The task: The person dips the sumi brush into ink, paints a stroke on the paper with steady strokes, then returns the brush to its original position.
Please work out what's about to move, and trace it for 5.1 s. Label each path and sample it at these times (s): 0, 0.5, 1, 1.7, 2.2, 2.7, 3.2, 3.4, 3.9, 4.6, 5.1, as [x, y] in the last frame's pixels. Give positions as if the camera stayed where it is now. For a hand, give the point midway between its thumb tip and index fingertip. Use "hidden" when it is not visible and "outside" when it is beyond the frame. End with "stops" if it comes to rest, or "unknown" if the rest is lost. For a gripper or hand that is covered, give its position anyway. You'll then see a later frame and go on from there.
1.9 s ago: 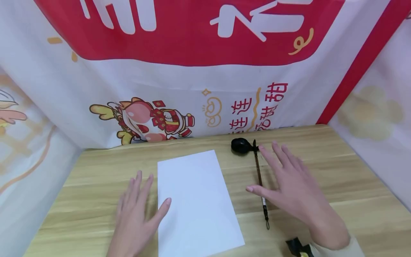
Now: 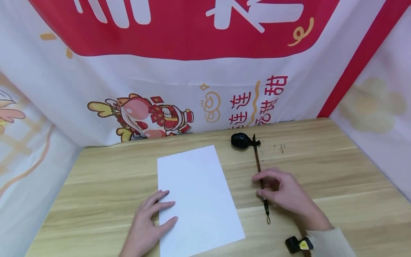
brown calligraphy brush: [260, 173] [260, 173] [259, 173] [259, 169] [260, 167] [259, 172] [257, 173] [258, 173] [257, 171] [255, 159] [253, 131]
right hand: [251, 186] [252, 187] [254, 185] [258, 180] [263, 177] [261, 175] [256, 177] [255, 176] [256, 174] [251, 164] [249, 127]

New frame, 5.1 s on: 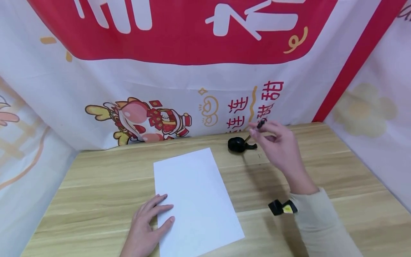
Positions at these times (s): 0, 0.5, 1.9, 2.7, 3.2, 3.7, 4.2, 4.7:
brown calligraphy brush: [251, 134] [250, 127] [248, 125] [250, 125] stops
right hand: [247, 130] [249, 116] [246, 112] [249, 113] stops

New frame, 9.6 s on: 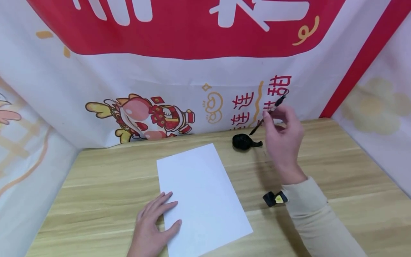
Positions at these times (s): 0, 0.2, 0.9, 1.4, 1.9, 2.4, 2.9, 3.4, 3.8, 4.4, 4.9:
brown calligraphy brush: [265, 117] [260, 119] [258, 123] [259, 122] [257, 122] [258, 123] [261, 123] [263, 119] [265, 118] [263, 119] [268, 116]
right hand: [263, 111] [259, 112] [257, 114] [257, 115] [255, 116] [256, 117] [258, 115] [261, 112] [266, 110] [265, 111] [270, 109]

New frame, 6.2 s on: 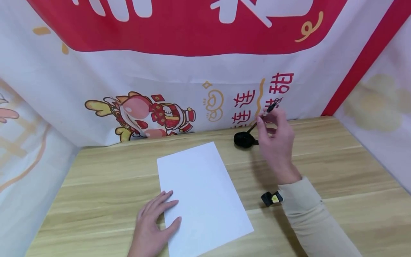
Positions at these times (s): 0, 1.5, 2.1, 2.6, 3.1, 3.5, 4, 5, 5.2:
brown calligraphy brush: [259, 121] [244, 125] [246, 125] [246, 124] [250, 121] [249, 122] [253, 120] [250, 121] [249, 121]
right hand: [258, 114] [241, 121] [241, 121] [243, 120] [248, 116] stops

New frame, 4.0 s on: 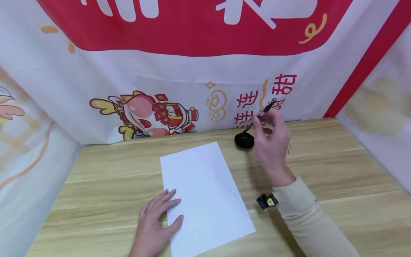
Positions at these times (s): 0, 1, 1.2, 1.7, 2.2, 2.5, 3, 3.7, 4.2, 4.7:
brown calligraphy brush: [256, 120] [253, 121] [252, 121] [256, 120] [261, 119] [260, 120] [262, 120] [262, 132] [250, 151] [238, 152]
right hand: [253, 115] [251, 116] [251, 116] [253, 115] [259, 113] [259, 114] [260, 114] [265, 124] [252, 145] [240, 147]

